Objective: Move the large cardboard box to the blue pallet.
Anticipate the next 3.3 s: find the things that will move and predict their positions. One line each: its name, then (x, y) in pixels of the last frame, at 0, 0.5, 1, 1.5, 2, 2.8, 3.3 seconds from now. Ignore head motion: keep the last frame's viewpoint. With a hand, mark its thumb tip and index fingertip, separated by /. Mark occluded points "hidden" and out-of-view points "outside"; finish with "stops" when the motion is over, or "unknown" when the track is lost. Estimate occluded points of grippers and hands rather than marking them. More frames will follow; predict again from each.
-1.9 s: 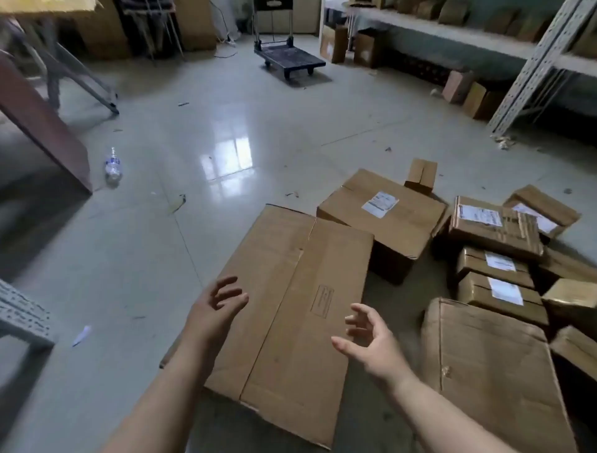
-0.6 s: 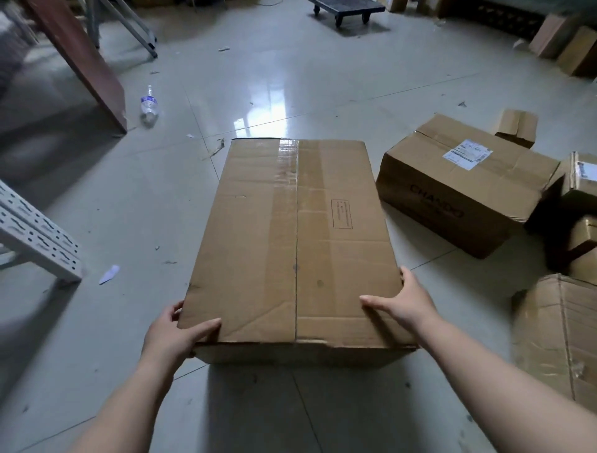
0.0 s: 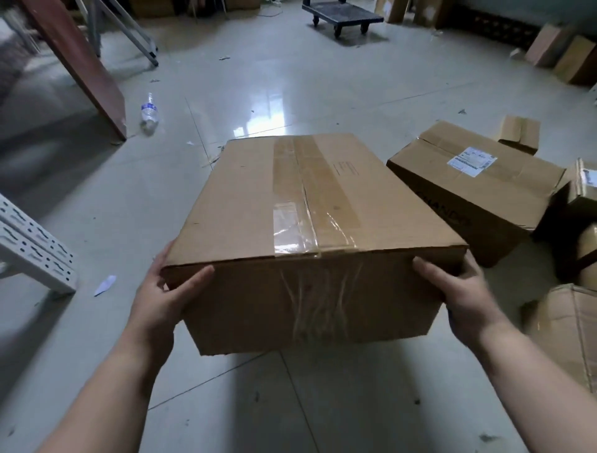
large cardboard box: (308, 234) (331, 196) outside hidden hidden hidden hidden
left hand: (214, 274)/(196, 239) (192, 200)/(209, 192) outside unknown
right hand: (416, 265)/(424, 237) (475, 165)/(453, 174) unknown

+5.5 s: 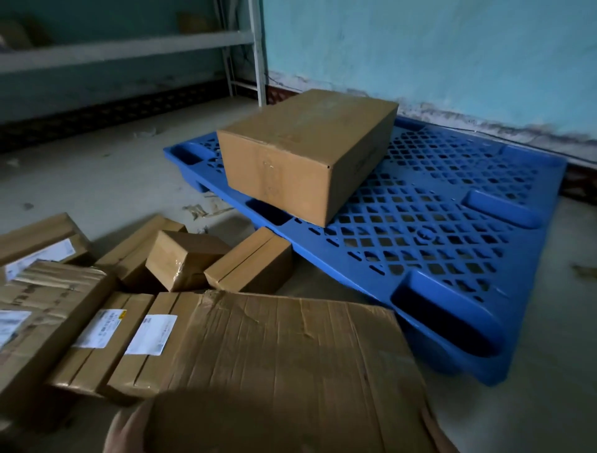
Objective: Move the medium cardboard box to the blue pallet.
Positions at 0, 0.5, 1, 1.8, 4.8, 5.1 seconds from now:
CHANDO cardboard box with shipping label: hidden hidden hidden hidden (414, 289) (409, 278)

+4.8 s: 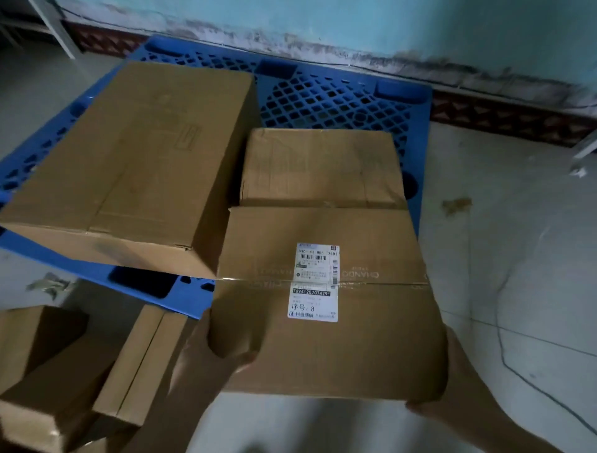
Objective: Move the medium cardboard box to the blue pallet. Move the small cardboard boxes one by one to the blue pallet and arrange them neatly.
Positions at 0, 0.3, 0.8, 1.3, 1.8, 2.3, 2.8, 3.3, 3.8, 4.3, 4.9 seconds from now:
CHANDO cardboard box with shipping label: (325, 299) (318, 289) (312, 245) (308, 242) stops
small narrow box with dark seam: (146, 365) (146, 365) (146, 365) (146, 365) (146, 365) (146, 365) (130, 360) outside (56, 59) (264, 50) (267, 78)
left hand: (259, 355)/(219, 305) (258, 378)/(236, 291) (245, 294)/(234, 244) (206, 293)/(184, 225) (186, 297)/(173, 240) (107, 399)/(77, 372) (130, 405)/(99, 391) outside (14, 100)/outside (253, 70)/(240, 59) (258, 103)/(243, 85)
right hand: (405, 406)/(426, 315) (370, 397)/(414, 311) (336, 336)/(392, 273) (323, 328)/(378, 263) (273, 322)/(314, 268) (123, 409)/(158, 339) (97, 440)/(138, 358) outside (8, 133)/(93, 62) (241, 87)/(292, 56) (251, 116)/(293, 88)

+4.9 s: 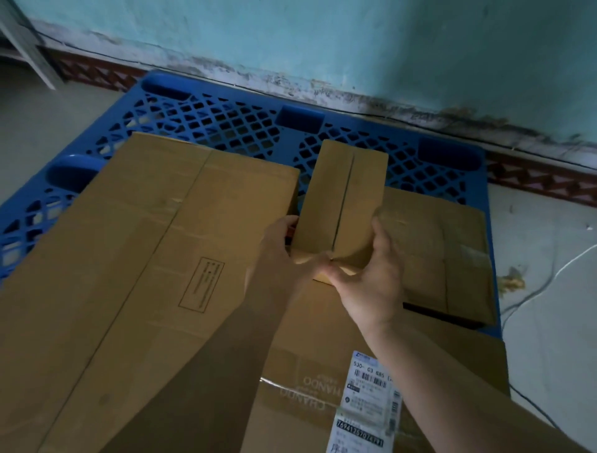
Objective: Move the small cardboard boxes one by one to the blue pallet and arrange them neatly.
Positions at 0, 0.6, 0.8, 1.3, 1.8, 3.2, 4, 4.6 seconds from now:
small narrow box with dark seam: (340, 205) (331, 240) stops
small plain box with clear tape: outside outside outside outside outside outside (434, 257) (419, 238)
left hand: (335, 254)/(307, 216) (70, 444)/(37, 405) outside outside outside outside (407, 288)/(395, 251) (431, 296)/(407, 251)
right hand: (316, 258)/(373, 215) outside/(82, 410) outside outside outside unknown

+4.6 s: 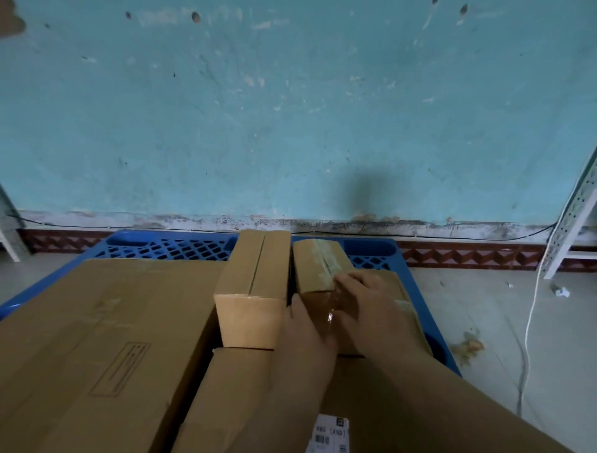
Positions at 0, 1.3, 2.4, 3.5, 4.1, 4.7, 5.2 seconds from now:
small plain box with clear tape: (324, 280) hidden hidden (328, 263) (328, 263) (328, 263) hidden
small box with white label: hidden hidden hidden (97, 357) (205, 302) (229, 298) (231, 309)

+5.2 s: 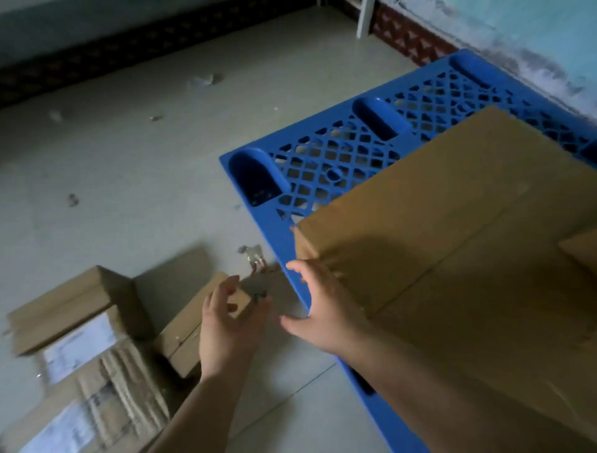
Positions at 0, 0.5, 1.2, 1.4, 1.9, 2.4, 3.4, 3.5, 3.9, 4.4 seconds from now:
small box with red mark on seam: (191, 327) (201, 319) (183, 187) (233, 57) outside outside (589, 155) (589, 155) hidden hidden
left hand: (270, 300)/(246, 279) (204, 348)/(170, 354) (166, 222)/(111, 204) (211, 88)/(139, 65) outside outside/(574, 149) (354, 229)/(336, 203) (270, 247)/(249, 225) (61, 436)/(31, 423) (24, 401)/outside
right hand: (274, 316)/(284, 266) (220, 326)/(247, 278) (215, 187)/(269, 157) (280, 67)/(346, 48) outside outside (363, 186)/(377, 130) (272, 239)/(278, 182) (106, 401)/(122, 338) (83, 362)/(117, 320)

